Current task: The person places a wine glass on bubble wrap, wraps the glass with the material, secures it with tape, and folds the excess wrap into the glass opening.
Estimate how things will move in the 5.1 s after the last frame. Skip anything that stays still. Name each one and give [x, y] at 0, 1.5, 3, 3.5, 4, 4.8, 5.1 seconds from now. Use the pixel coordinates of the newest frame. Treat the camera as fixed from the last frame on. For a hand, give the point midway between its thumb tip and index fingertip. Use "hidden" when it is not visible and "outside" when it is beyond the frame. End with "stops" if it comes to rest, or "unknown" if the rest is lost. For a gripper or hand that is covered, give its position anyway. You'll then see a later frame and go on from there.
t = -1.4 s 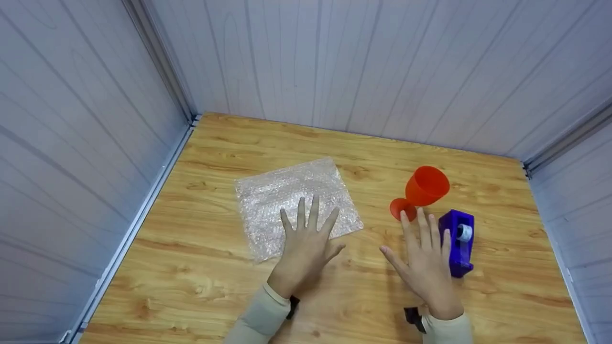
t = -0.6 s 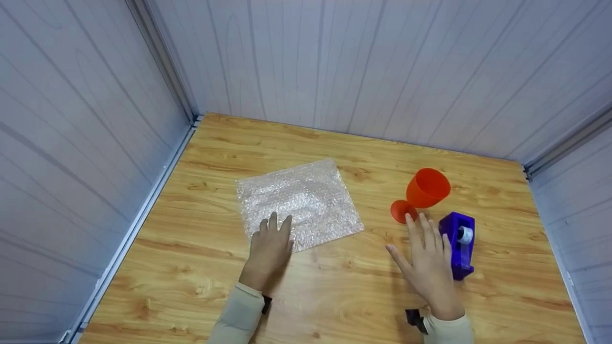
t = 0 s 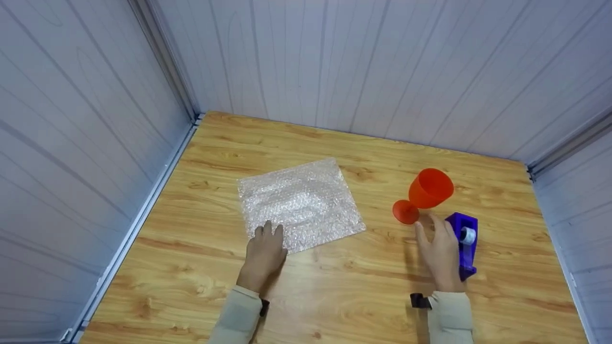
orange plastic wine glass: [426, 194] [437, 205] [438, 218] [394, 209] [341, 205] [310, 210] [307, 213]
clear bubble wrap sheet: [300, 207] [313, 213] [349, 227] stops
left hand: [279, 237] [285, 240] [317, 246] [302, 236] [287, 233] [281, 232] [282, 229]
right hand: [419, 217] [418, 216] [416, 237] [376, 232] [331, 231] [305, 234] [302, 237]

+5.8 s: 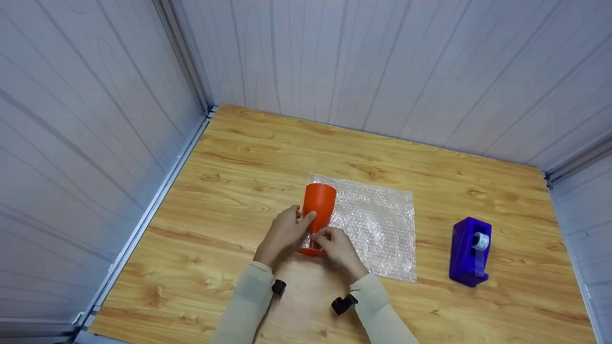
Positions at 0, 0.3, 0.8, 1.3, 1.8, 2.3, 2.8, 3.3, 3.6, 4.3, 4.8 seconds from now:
orange plastic wine glass: [318, 211] [319, 212] [319, 212] [319, 212] [323, 212] [327, 213] [331, 215] [335, 215] [337, 215] [341, 217] [344, 218]
left hand: [306, 212] [307, 205] [310, 204] [311, 203] [316, 204] [319, 204] [319, 202] [318, 202] [322, 202] [327, 204] [331, 205]
right hand: [310, 236] [311, 236] [317, 229] [319, 217] [324, 217] [328, 218] [334, 218] [338, 217] [340, 217] [343, 219] [346, 223]

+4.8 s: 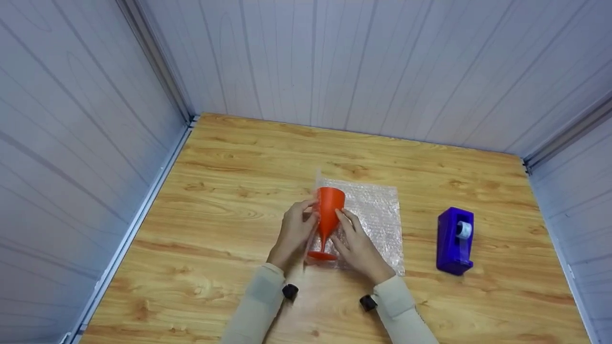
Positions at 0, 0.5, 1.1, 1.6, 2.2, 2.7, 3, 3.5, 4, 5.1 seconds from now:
orange plastic wine glass: [329, 217] [332, 216] [336, 217] [339, 217] [341, 217] [343, 218] [345, 219] [345, 220] stops
left hand: [316, 205] [321, 205] [326, 204] [331, 204] [337, 205] [336, 207] [340, 208] [344, 208] [347, 208] [341, 205]
right hand: [332, 221] [335, 223] [337, 222] [343, 220] [341, 220] [345, 220] [349, 220] [352, 220] stops

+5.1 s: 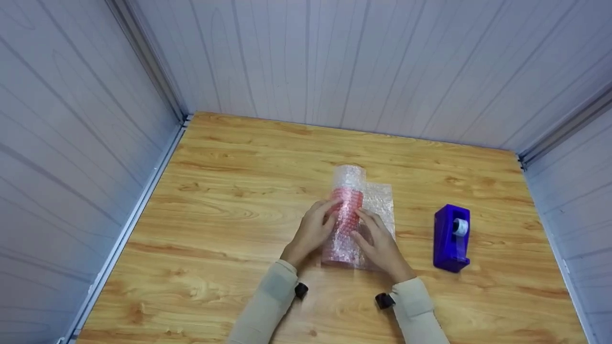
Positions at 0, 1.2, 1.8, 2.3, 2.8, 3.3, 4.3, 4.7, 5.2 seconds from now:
left hand: [337, 204] [335, 203] [339, 205] [339, 204] [338, 205] [339, 206] [345, 207] [349, 209] [352, 210]
right hand: [351, 219] [356, 220] [359, 220] [357, 219] [357, 220] [358, 221] [361, 221] [361, 220] [366, 217]

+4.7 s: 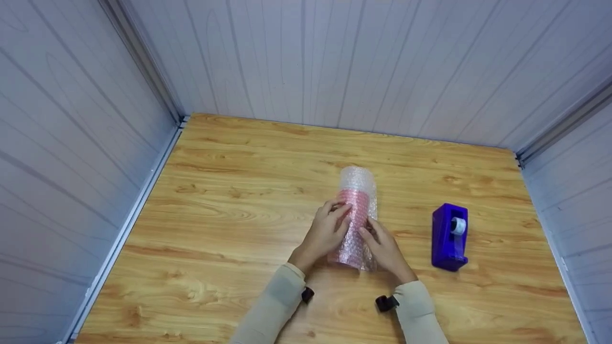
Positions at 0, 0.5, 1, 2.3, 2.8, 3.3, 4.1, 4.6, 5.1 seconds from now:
orange plastic wine glass: [354, 220] [354, 220] [356, 220] [359, 221] [357, 221] [355, 223] [352, 228] stops
clear bubble wrap sheet: [355, 219] [355, 219] [357, 219] [359, 220] [357, 219] [355, 221] [353, 227] stops
left hand: [347, 209] [350, 210] [352, 210] [361, 212] [357, 211] [350, 214] [343, 215] [342, 220] [338, 219]
right hand: [359, 220] [364, 217] [366, 217] [372, 217] [372, 217] [369, 216] [365, 220] [358, 227] [351, 230]

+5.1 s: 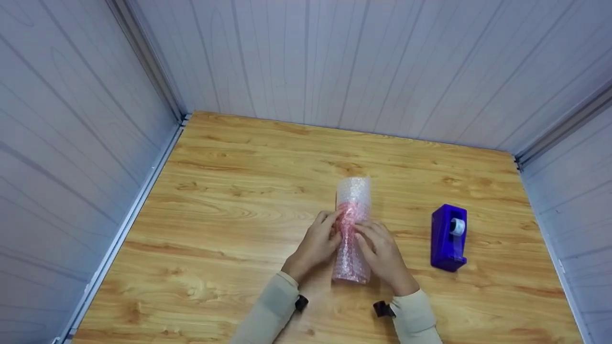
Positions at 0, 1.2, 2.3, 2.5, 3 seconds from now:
left hand: [338, 218] [352, 207] stops
right hand: [352, 229] [348, 235] [442, 233] [462, 239] [460, 247]

